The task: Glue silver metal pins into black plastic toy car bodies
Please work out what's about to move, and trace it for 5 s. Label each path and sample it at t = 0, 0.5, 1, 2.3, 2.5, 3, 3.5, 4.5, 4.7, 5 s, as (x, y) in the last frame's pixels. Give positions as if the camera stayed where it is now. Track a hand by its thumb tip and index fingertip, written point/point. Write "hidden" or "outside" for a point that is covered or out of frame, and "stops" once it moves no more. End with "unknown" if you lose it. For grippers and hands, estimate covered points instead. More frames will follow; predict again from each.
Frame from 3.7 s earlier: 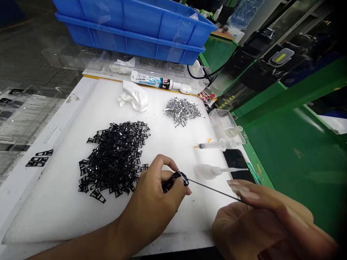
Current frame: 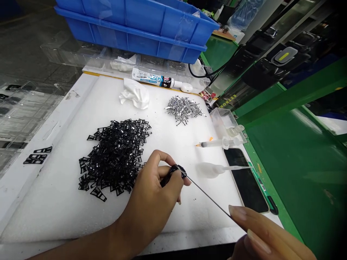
black toy car body: (173, 174) (174, 173) (176, 177) (201, 205) (201, 204) (199, 204) (199, 203) (198, 200) (198, 198) (195, 192)
clear syringe with orange tip: (214, 144) (214, 144) (214, 144) (301, 213) (274, 208) (258, 209) (257, 210) (264, 217) (266, 222) (250, 178)
left hand: (181, 169)/(175, 169) (182, 166)/(174, 167) (188, 167)/(175, 167) (200, 188)/(206, 179) (199, 186)/(206, 178) (197, 187)/(201, 177) (198, 185)/(202, 176) (198, 183)/(200, 174) (199, 182)/(200, 173) (196, 178)/(196, 167)

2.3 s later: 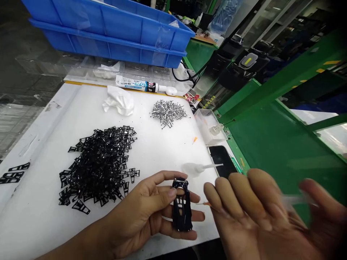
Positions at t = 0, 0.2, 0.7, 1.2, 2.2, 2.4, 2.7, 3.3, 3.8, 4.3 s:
black toy car body: (182, 205) (182, 204) (181, 204) (181, 203) (180, 200) (180, 199) (178, 193) stops
clear syringe with orange tip: (260, 201) (242, 200) (229, 202) (229, 203) (233, 209) (232, 214) (224, 174) (255, 212) (237, 203) (234, 204)
left hand: (180, 189)/(187, 179) (179, 187)/(187, 178) (178, 188)/(183, 177) (179, 186)/(184, 176) (179, 184)/(182, 175) (180, 183)/(182, 174) (177, 180)/(179, 168) (176, 178)/(180, 166) stops
right hand: (302, 187)/(278, 223) (272, 181)/(257, 194) (254, 183)/(239, 198) (253, 183)/(242, 201) (256, 187)/(248, 205) (274, 208)/(256, 222) (281, 178)/(246, 177) (284, 192)/(275, 195) (258, 181)/(252, 188) (254, 179)/(250, 190)

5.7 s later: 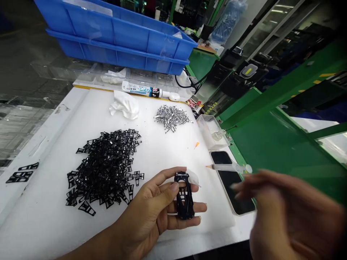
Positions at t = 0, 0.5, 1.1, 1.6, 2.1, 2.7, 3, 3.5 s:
black toy car body: (184, 196) (184, 201) (203, 223) (196, 220) (173, 180) (174, 179) (176, 179) (191, 192)
translucent white glue bottle: (193, 178) (169, 118) (158, 121) stops
small black plastic window frame: hidden hidden (138, 140) (150, 137) (183, 185) (176, 182) hidden hidden
left hand: (180, 181)/(185, 171) (181, 186)/(187, 177) (209, 229)/(218, 215) (208, 217)/(211, 206) (168, 169)/(167, 156) (170, 173)/(171, 159) (169, 172)/(167, 156) (182, 210)/(185, 188)
right hand: (244, 180)/(246, 162) (171, 113)/(171, 119) (140, 142)/(140, 141) (155, 142)/(157, 145) (192, 203)/(186, 190) (190, 202)/(174, 185) (204, 198)/(195, 175) (198, 196)/(204, 188)

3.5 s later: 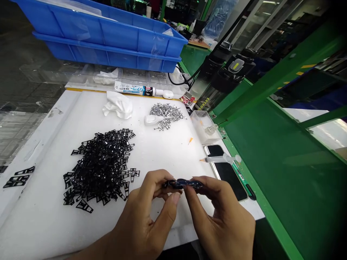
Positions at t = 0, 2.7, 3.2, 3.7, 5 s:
black toy car body: hidden hidden outside outside (165, 188)
left hand: (175, 201)/(176, 181) (110, 108)/(109, 100) outside outside (167, 167)/(170, 167)

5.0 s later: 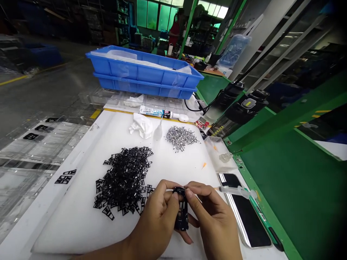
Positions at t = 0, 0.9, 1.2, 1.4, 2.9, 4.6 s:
black toy car body: (181, 209) (177, 213) (176, 211) (174, 212) (177, 201) (177, 201)
translucent white glue bottle: (158, 132) (158, 132) (158, 132) (158, 132) (188, 149) hidden
crumpled white wipe: (142, 126) (142, 126) (142, 126) (142, 126) (144, 120) (126, 128)
crumpled white tissue: (134, 100) (134, 100) (134, 100) (134, 100) (134, 100) (138, 93)
left hand: (182, 189)/(185, 190) (180, 194)/(184, 199) (179, 190)/(183, 199) (179, 187)/(179, 197) (150, 112)/(147, 111) (146, 79)/(143, 80)
right hand: (188, 191)/(188, 192) (182, 193)/(187, 191) (179, 192)/(185, 192) (180, 197)/(181, 196) (196, 142)/(188, 141) unknown

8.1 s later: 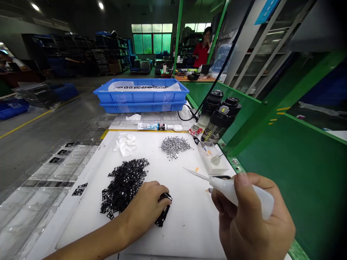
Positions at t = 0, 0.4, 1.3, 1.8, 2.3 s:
black toy car body: (163, 209) (165, 201) (150, 179) (147, 182) (146, 183)
translucent white glue bottle: (241, 194) (210, 162) (192, 179) (183, 180) (182, 179)
left hand: (173, 200)/(173, 198) (177, 189)/(177, 191) (165, 186)/(169, 196) stops
right hand: (234, 175)/(241, 184) (206, 150)/(215, 162) (181, 168)/(189, 184) (173, 169)/(180, 183) (172, 168)/(181, 184)

